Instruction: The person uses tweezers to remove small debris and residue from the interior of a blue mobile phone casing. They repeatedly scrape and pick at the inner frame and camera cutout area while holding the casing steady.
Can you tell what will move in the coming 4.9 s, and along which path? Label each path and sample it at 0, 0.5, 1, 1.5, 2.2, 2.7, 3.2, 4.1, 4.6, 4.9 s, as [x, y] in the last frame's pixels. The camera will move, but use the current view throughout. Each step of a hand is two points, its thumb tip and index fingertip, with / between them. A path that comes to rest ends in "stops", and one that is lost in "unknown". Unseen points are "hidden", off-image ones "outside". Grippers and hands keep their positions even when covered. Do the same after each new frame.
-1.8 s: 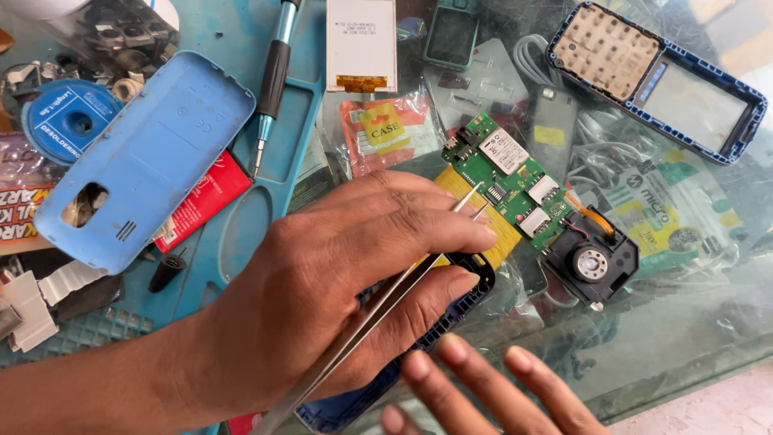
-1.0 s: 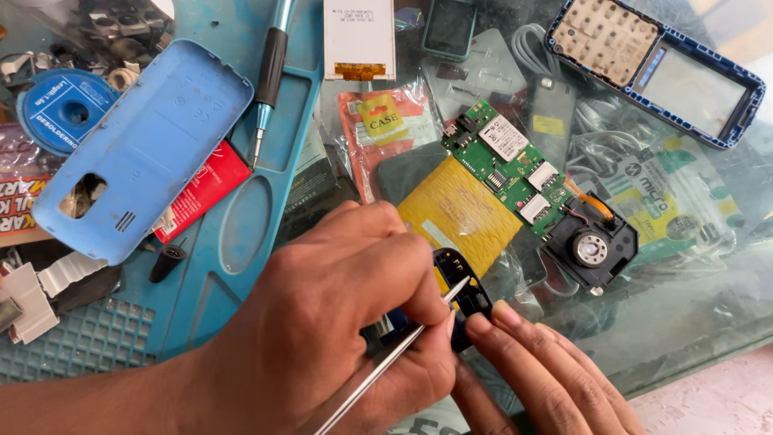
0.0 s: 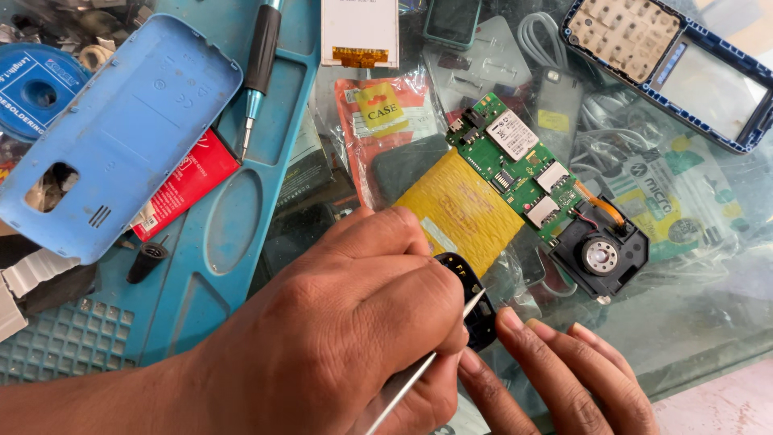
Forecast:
metal tweezers: [406, 387] [414, 398] [412, 400] [408, 401] [407, 411] [406, 409] [371, 421] [369, 414] [344, 348] [322, 352]
dark blue inner phone casing: [473, 312] [481, 320] [487, 320] [485, 321] [481, 299] [479, 298] [479, 315] [477, 318] [442, 337] [408, 363]
left hand: [452, 364]/[435, 351] [450, 373]/[451, 343] [442, 364]/[456, 343] [445, 363]/[454, 342] [450, 379]/[467, 346] [443, 371]/[461, 347] [440, 354]/[446, 328] [431, 354]/[441, 326] [447, 298]/[419, 277] [437, 271]/[402, 241]
right hand: [492, 376]/[462, 353] [483, 376]/[469, 361] [487, 374]/[465, 359] [488, 373]/[465, 363] [486, 387]/[466, 363] [488, 385]/[468, 364] [496, 374]/[463, 354] [500, 375]/[467, 351] [494, 383]/[462, 350] [445, 417]/[499, 332]

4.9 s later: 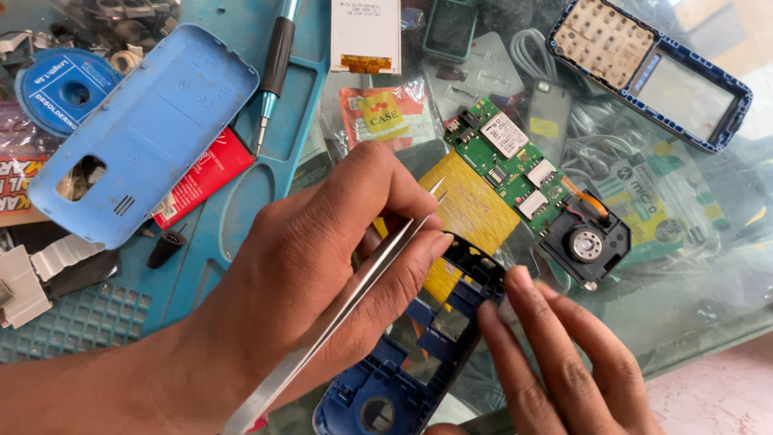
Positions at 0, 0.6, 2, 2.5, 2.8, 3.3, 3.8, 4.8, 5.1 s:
metal tweezers: [342, 313] [357, 357] [380, 350] [378, 349] [372, 347] [376, 344] [377, 342] [374, 353] [369, 347]
dark blue inner phone casing: [413, 344] [459, 392] [496, 373] stops
left hand: [444, 243]/[414, 215] [435, 286]/[421, 271] [435, 304]/[420, 299] [438, 308]/[422, 300] [451, 321]/[436, 298] [451, 330]/[431, 305] [444, 313]/[432, 295] [421, 308]/[408, 299] [430, 300]/[417, 290]
right hand: [448, 395]/[498, 314] [466, 434]/[456, 412] [530, 425]/[547, 402] [532, 415]/[549, 406] [533, 404]/[527, 375] [520, 421]/[540, 407] [510, 419]/[529, 410] [514, 413]/[539, 411] [513, 415]/[540, 416]

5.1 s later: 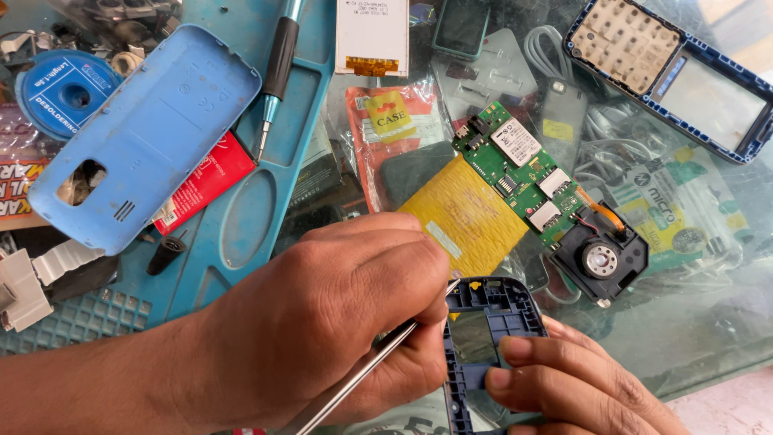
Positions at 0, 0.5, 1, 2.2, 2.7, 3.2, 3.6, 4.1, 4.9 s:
metal tweezers: [365, 369] [366, 368] [363, 377] [353, 373] [352, 373] [335, 370] [299, 366] [266, 366] [332, 374]
left hand: [430, 318]/[416, 310] [427, 323]/[413, 317] [424, 323]/[408, 317] [420, 315]/[402, 312] [413, 320]/[392, 315] [419, 319]/[390, 310] [411, 326]/[379, 316] [403, 328]/[375, 315] [418, 315]/[403, 308]
right hand: [517, 432]/[545, 433] [512, 432]/[535, 430] outside/[534, 433] [477, 426]/[486, 419] [477, 422]/[485, 420] [481, 428]/[486, 422] [480, 420]/[481, 401] [481, 427]/[475, 397] [475, 420]/[478, 413]

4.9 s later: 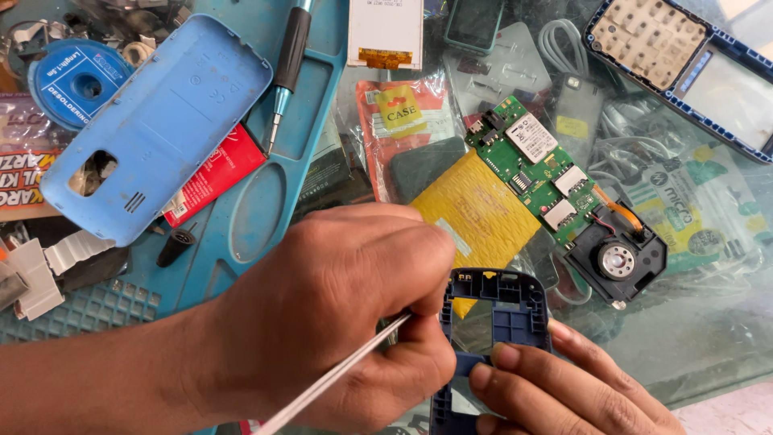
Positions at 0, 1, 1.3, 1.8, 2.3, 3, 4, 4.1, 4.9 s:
metal tweezers: [338, 369] [337, 351] [346, 355] [298, 352] [366, 359] [369, 382] [377, 360] [380, 362] [377, 349]
left hand: [426, 310]/[410, 303] [423, 301]/[403, 292] [438, 302]/[420, 293] [426, 321]/[405, 306] [424, 297]/[411, 297] [450, 314]/[437, 298] [435, 298]/[420, 301] [437, 300]/[428, 302] [445, 306]/[430, 300]
right hand: [482, 415]/[485, 409] [490, 416]/[483, 411] [487, 413]/[488, 406] [489, 420]/[481, 394] [490, 422]/[503, 411] [498, 423]/[508, 411] [493, 419]/[508, 411] [495, 423]/[507, 410] [499, 421]/[510, 413]

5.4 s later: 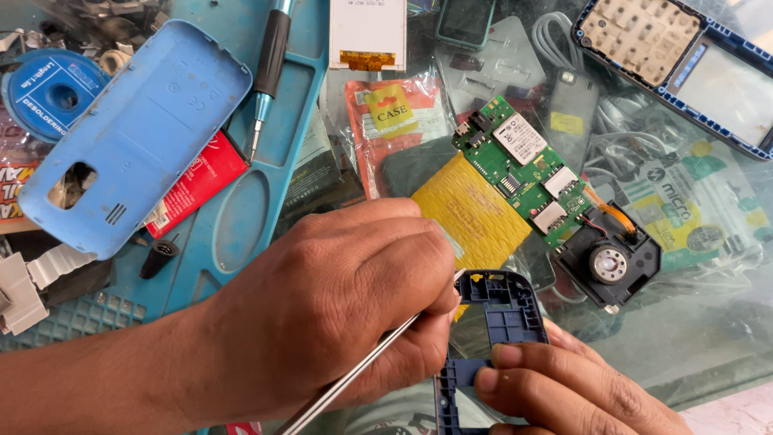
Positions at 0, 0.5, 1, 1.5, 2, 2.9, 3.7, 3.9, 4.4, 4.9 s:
metal tweezers: [366, 360] [371, 359] [377, 360] [308, 305] [322, 323] [286, 309] [349, 333] [354, 330] [341, 302] [318, 286]
dark blue inner phone casing: [492, 384] [491, 384] [488, 384] [575, 420] outside [484, 366] [424, 363] [417, 363] [414, 344] [453, 328]
left hand: [443, 310]/[428, 298] [453, 321]/[432, 304] [457, 321]/[442, 304] [452, 254]/[410, 237] [464, 285]/[418, 262] [454, 306]/[407, 238] [479, 277]/[449, 240] [462, 278]/[443, 254] [477, 271]/[462, 224] [427, 227]/[436, 173]
right hand: [496, 427]/[507, 424] [491, 429]/[505, 423] [494, 428]/[505, 422] outside/[578, 432] outside [527, 421]/[505, 371] outside [457, 430]/[430, 417] outside/[490, 356] [525, 403]/[505, 366]

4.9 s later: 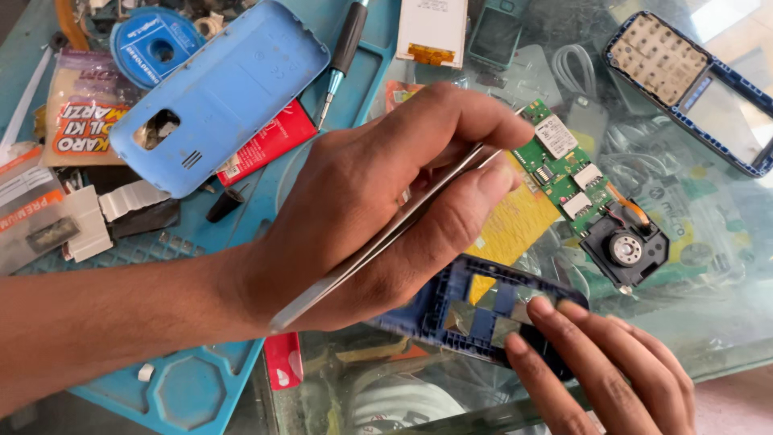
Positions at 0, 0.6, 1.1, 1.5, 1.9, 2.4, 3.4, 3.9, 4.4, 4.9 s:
metal tweezers: [399, 225] [395, 300] [425, 326] [425, 322] [425, 324] [437, 326] [408, 308] [417, 309] [429, 298] [411, 297]
dark blue inner phone casing: [473, 307] [487, 326] [482, 303] [480, 303] [478, 301] [492, 294] [480, 295] [477, 288] [475, 284] [470, 286]
left hand: [502, 175]/[507, 137] [485, 242]/[461, 237] [469, 275]/[456, 279] [472, 272]/[459, 271] [473, 279]/[460, 279] [491, 287]/[478, 280] [500, 272]/[481, 265] [516, 294]/[513, 267] [491, 260]/[473, 253] [486, 267]/[468, 256]
right hand: [538, 377]/[521, 342] [518, 361]/[487, 362] [514, 367]/[488, 364] [504, 387]/[474, 376] [494, 384]/[471, 367] [491, 360]/[481, 357] [472, 390]/[490, 347] [478, 358]/[500, 337] stops

